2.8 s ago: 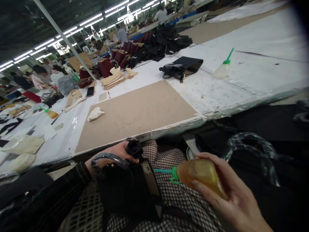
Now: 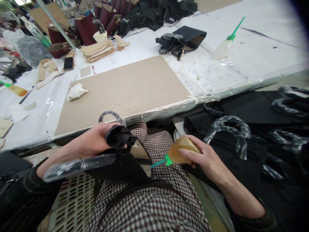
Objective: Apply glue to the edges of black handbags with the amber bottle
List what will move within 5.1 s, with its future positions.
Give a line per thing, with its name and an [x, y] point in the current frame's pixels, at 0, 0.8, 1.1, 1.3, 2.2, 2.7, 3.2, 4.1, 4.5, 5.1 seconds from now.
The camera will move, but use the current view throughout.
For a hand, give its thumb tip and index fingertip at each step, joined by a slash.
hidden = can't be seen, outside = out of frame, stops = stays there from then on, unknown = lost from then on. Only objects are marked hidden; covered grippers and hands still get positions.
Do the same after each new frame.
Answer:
amber glue bottle with green nozzle: [182, 151] [170, 147] [170, 148] [170, 150] [171, 164] [175, 175] [174, 169] [178, 159] [176, 162] [179, 173]
right hand: [179, 150]/[178, 143] [164, 150]/[169, 137] [165, 150]/[169, 139] [165, 153]/[169, 141] [167, 160]/[168, 155] [173, 172]/[170, 166] [170, 167]/[171, 159] [173, 159]/[176, 150] [173, 160]/[174, 152] [175, 170]/[174, 161]

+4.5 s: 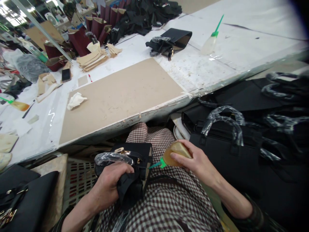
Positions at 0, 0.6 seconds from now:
amber glue bottle with green nozzle: [176, 155] [178, 163]
right hand: [172, 153]/[173, 146] [174, 161]/[173, 154]

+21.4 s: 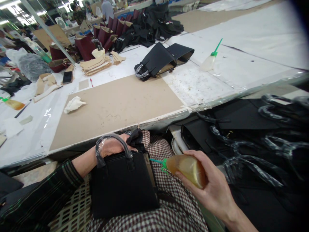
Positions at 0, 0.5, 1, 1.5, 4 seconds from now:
amber glue bottle with green nozzle: [186, 169] [185, 168] [188, 170] [191, 172] [206, 163]
black handbag with wrapped handles: [123, 182] [123, 184] [124, 184] [124, 174] [115, 171]
left hand: [138, 152]/[138, 148] [138, 153]/[137, 148] [138, 153]/[136, 150] [138, 151]/[139, 148] [96, 172]/[101, 168]
right hand: [179, 170]/[185, 154] [179, 169]/[187, 154] [180, 171]/[186, 156] [186, 173]/[192, 158] [209, 160]/[198, 153]

